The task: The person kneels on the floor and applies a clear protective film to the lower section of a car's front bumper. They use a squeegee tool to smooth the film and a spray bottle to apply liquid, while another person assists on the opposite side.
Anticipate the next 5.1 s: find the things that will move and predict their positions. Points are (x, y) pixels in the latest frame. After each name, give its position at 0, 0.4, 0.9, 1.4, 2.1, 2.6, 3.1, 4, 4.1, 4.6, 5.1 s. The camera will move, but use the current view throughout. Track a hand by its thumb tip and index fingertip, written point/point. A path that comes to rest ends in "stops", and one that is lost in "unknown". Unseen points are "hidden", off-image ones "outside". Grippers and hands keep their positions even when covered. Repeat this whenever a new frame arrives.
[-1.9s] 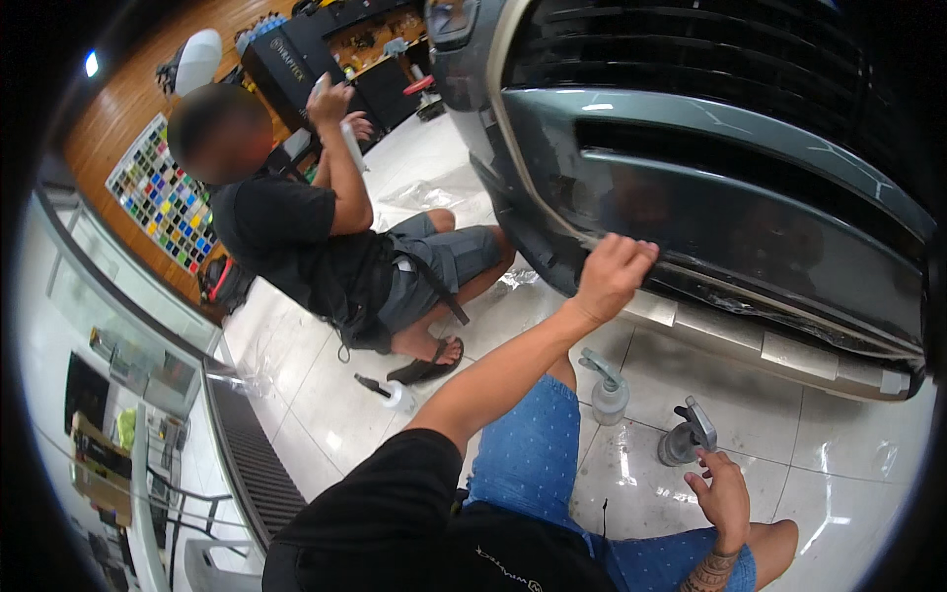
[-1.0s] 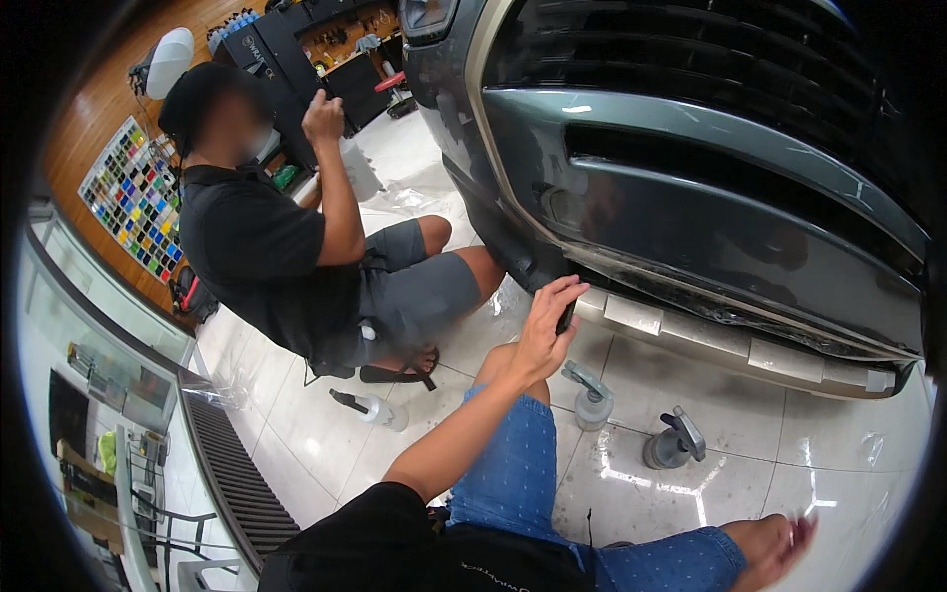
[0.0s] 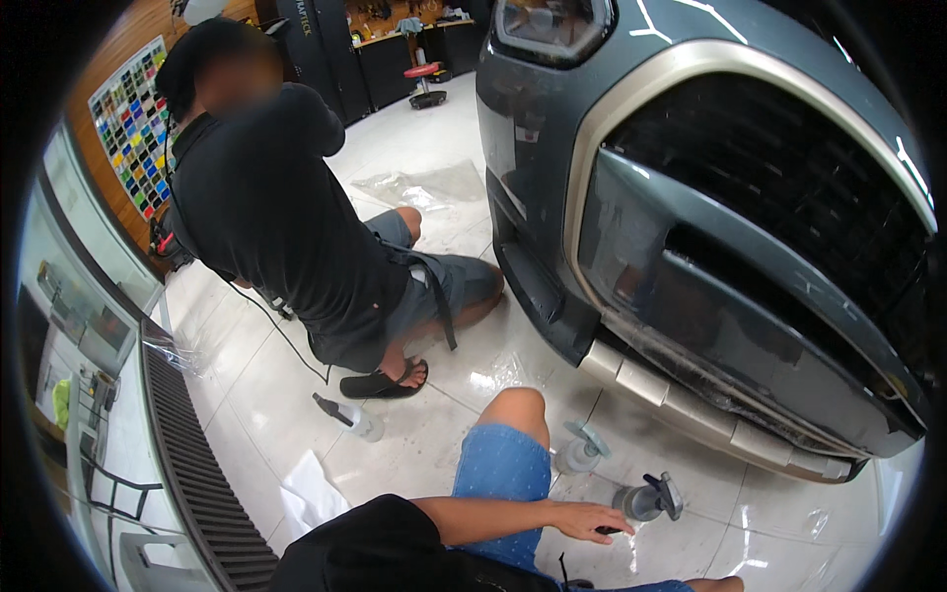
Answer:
slim silver utility knife: hidden hidden hidden hidden (773, 573) (763, 454) (641, 426) (659, 305) (658, 302) (634, 304) (631, 307)
small black squeegee: (607, 530) hidden hidden hidden hidden (540, 342) hidden hidden hidden hidden hidden
strip of clear protective film: (703, 389) (703, 389) (703, 389) (703, 389) (703, 389) (703, 389) (703, 389) (711, 345) stops
left hand: (609, 545)/(630, 534) (625, 543)/(636, 544) (643, 531)/(627, 534) (651, 532)/(627, 533) (689, 512)/(681, 488) (574, 331)/(565, 339) (614, 314)/(609, 301) (629, 295)/(626, 304) (628, 299)/(625, 304) (639, 303)/(627, 311) (625, 299)/(628, 303)
right hand: (686, 587)/(697, 585) outside outside outside (799, 569)/(802, 554) (778, 470)/(774, 452) (652, 447)/(640, 438) (667, 314)/(661, 304) (661, 305)/(657, 298) (649, 318)/(649, 310) (645, 313)/(647, 306)

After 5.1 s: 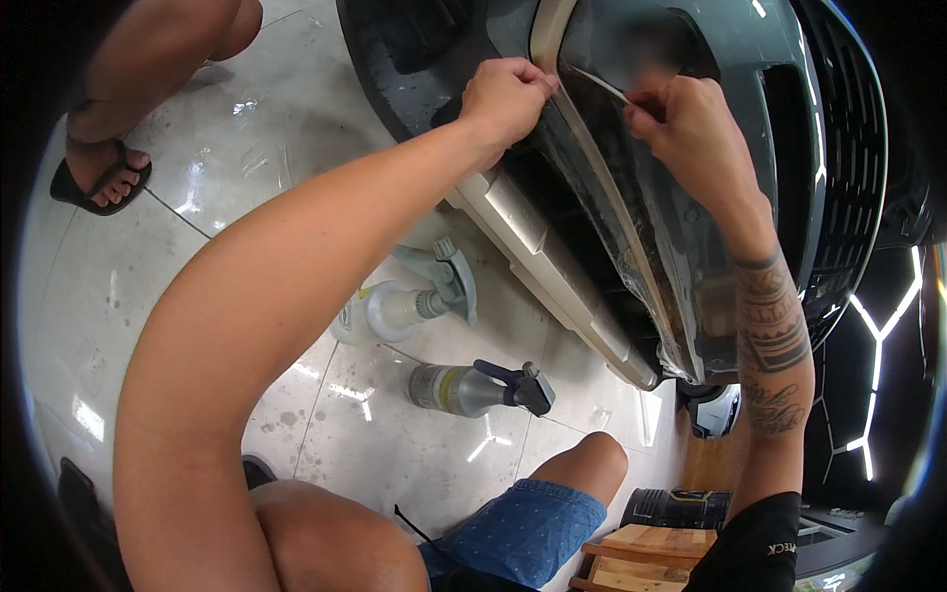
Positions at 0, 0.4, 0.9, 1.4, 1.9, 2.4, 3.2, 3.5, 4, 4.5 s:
slim silver utility knife: (607, 89) (597, 95) (595, 91) (596, 89) (597, 91) (598, 93) (605, 100) (606, 102) (613, 103) (618, 108)
right hand: (635, 107)/(635, 100) (624, 106)/(621, 100) (624, 105)/(623, 98) (621, 98)/(624, 92) (622, 102)/(626, 96) (624, 107)/(632, 101) (629, 114)/(633, 106) (629, 118)/(633, 111) (641, 119)/(644, 115) (647, 128)/(650, 123)

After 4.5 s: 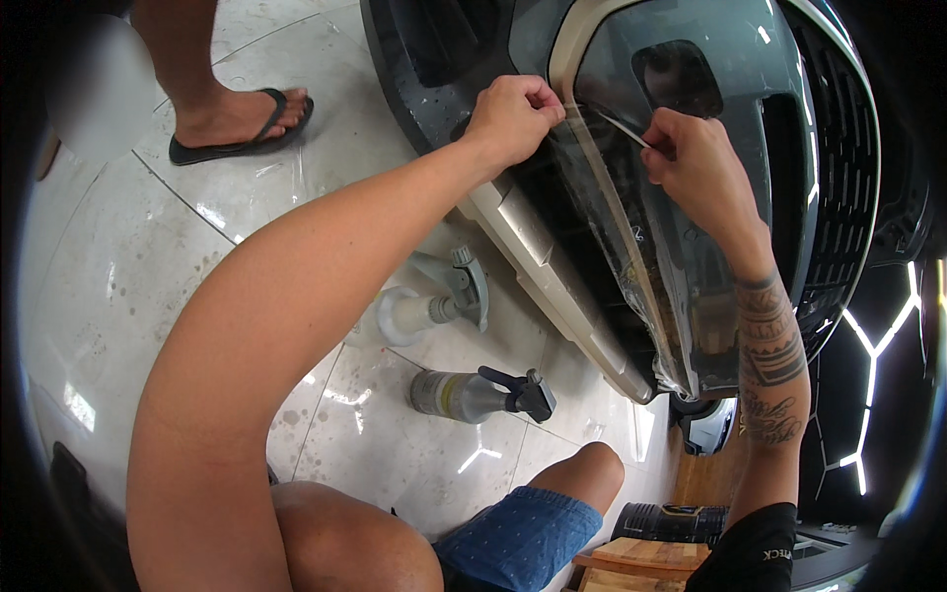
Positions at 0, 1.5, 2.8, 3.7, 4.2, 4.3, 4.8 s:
slim silver utility knife: (627, 132) (629, 156) (625, 166) (635, 192) (639, 207) (642, 211) (645, 223)
small black squeegee: hidden hidden (520, 102) (508, 103) (493, 108) (490, 111) (481, 117)
strip of clear protective film: (604, 225) (600, 209) (578, 177) (582, 168) (575, 162) stops
left hand: (560, 111)/(553, 114) (551, 113)/(542, 113) (551, 107)/(535, 103) (537, 110)/(520, 106) (526, 112)/(508, 110) (517, 120)/(504, 116) (508, 126)/(494, 124)
right hand: (653, 151)/(656, 146) (641, 181)/(647, 177) (630, 192)/(633, 193) (637, 214)/(642, 216) (640, 232)/(645, 231) (642, 237)/(647, 236) (646, 249)/(651, 248)

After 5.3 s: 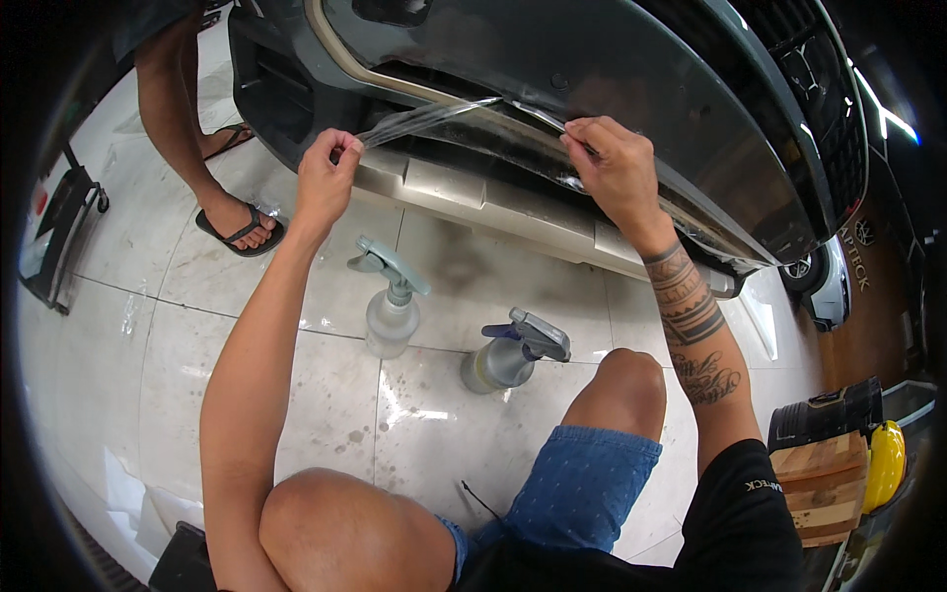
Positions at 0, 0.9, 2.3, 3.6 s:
slim silver utility knife: (545, 118) (593, 143) (661, 183) (708, 217)
small black squeegee: (334, 155) (325, 196) (315, 243) (286, 274)
strip of clear protective film: (436, 118) (457, 137) (516, 177) (576, 207)
left hand: (359, 143)/(355, 149) (349, 181)/(346, 190) (331, 205)/(328, 214) (297, 230)/(294, 239)
right hand: (568, 137)/(570, 134) (611, 160)/(613, 155) (673, 197)/(675, 188) (711, 223)/(715, 220)

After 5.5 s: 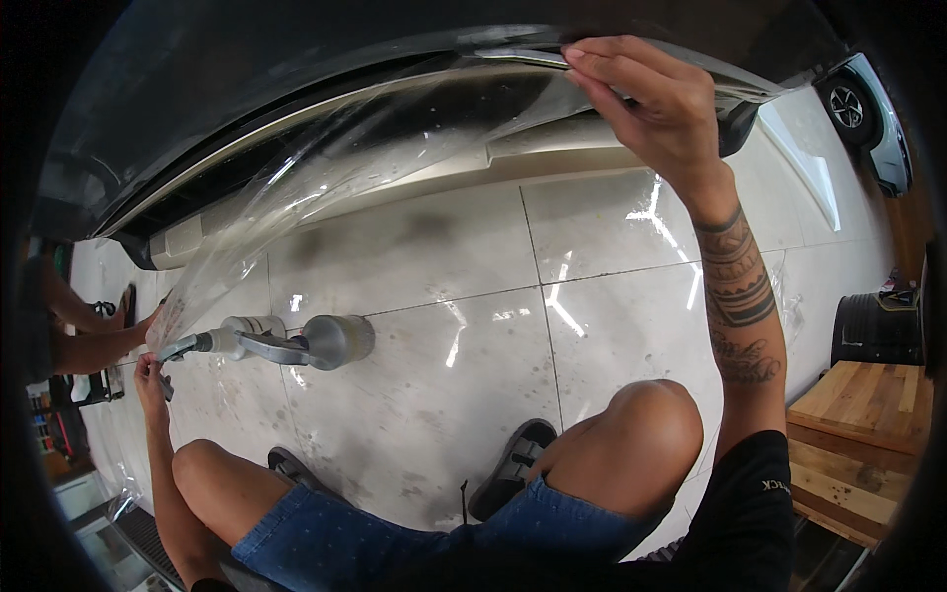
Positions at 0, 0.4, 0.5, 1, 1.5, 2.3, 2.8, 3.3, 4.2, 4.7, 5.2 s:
slim silver utility knife: (533, 56) (525, 56) (551, 57) (529, 63) (556, 80) (584, 60) (637, 121) (719, 188) (677, 185) (661, 195) (661, 207)
small black squeegee: (164, 386) (185, 344) (200, 318) (398, 115) (451, 112) (401, 94) (282, 171) (345, 136) (481, 87) (610, 159) (588, 274)
strip of clear protective film: (326, 170) (332, 189) (483, 151) (483, 151) (483, 151) (483, 151) (483, 151) (503, 140) (508, 98) (484, 135) (484, 135)
left hand: (154, 356)/(157, 359) (106, 368)/(100, 347) (156, 281)/(152, 246) (444, 115)/(427, 83) (470, 120)/(465, 91) (441, 80)/(446, 62) (286, 154)/(268, 125) (407, 138)/(390, 80) (502, 101)/(514, 35) (609, 159)/(626, 114) (618, 272)/(607, 268)
right hand: (581, 76)/(571, 58) (578, 75)/(580, 60) (580, 77)/(582, 67) (573, 86)/(579, 78) (596, 101)/(600, 80) (588, 80)/(590, 61) (665, 139)/(665, 125) (730, 215)/(726, 206) (690, 211)/(684, 203) (677, 213)/(666, 220) (673, 229)/(670, 232)

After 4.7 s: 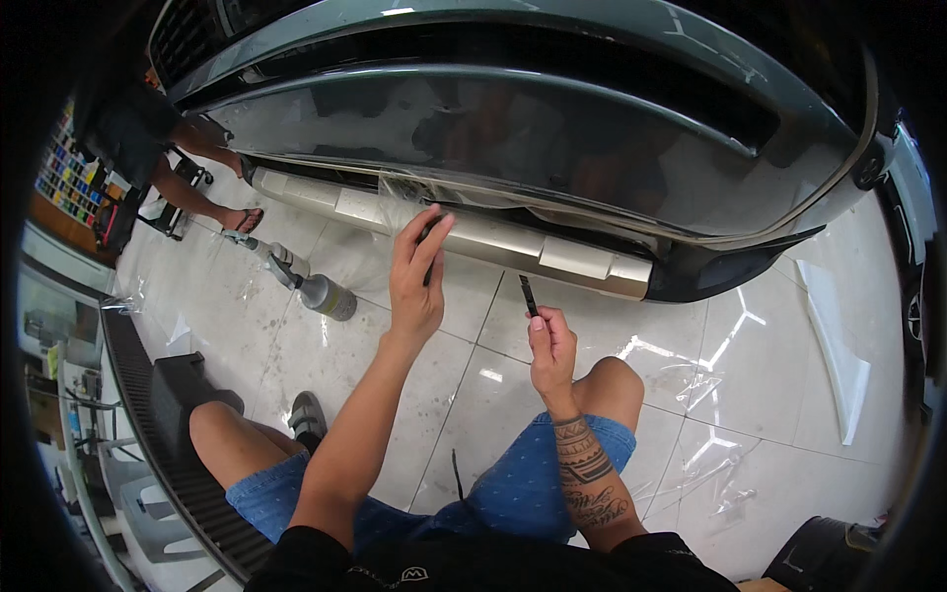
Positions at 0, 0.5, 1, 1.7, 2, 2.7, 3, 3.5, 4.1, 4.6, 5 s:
slim silver utility knife: (530, 300) (532, 311) (453, 362) hidden hidden hidden hidden hidden (633, 278) (663, 238) (763, 239)
small black squeegee: (429, 249) (446, 329) (449, 390) (195, 402) (268, 345) (387, 267) (475, 309) (490, 318) (536, 265) (605, 255) hidden
grey spray bottle with dark trigger: (320, 293) (320, 293) (320, 293) (320, 293) (320, 293) (399, 328) (490, 365) (500, 371) stops
left hand: (439, 250)/(450, 224) (467, 339)/(471, 336) (472, 359)/(481, 371) (182, 445)/(177, 448) (280, 276)/(292, 257) (378, 327)/(390, 313) (470, 365)/(476, 347) (499, 344)/(519, 325) (557, 280)/(571, 283) (613, 256)/(634, 188) (644, 259)/(670, 168)
right hand: (535, 318)/(531, 322) (533, 332)/(533, 335) (479, 383)/(481, 373) outside (261, 512)/(263, 491) (249, 517)/(244, 501) (315, 552)/(324, 536) outside (654, 316)/(643, 289) (681, 267)/(678, 249) (768, 274)/(764, 256)

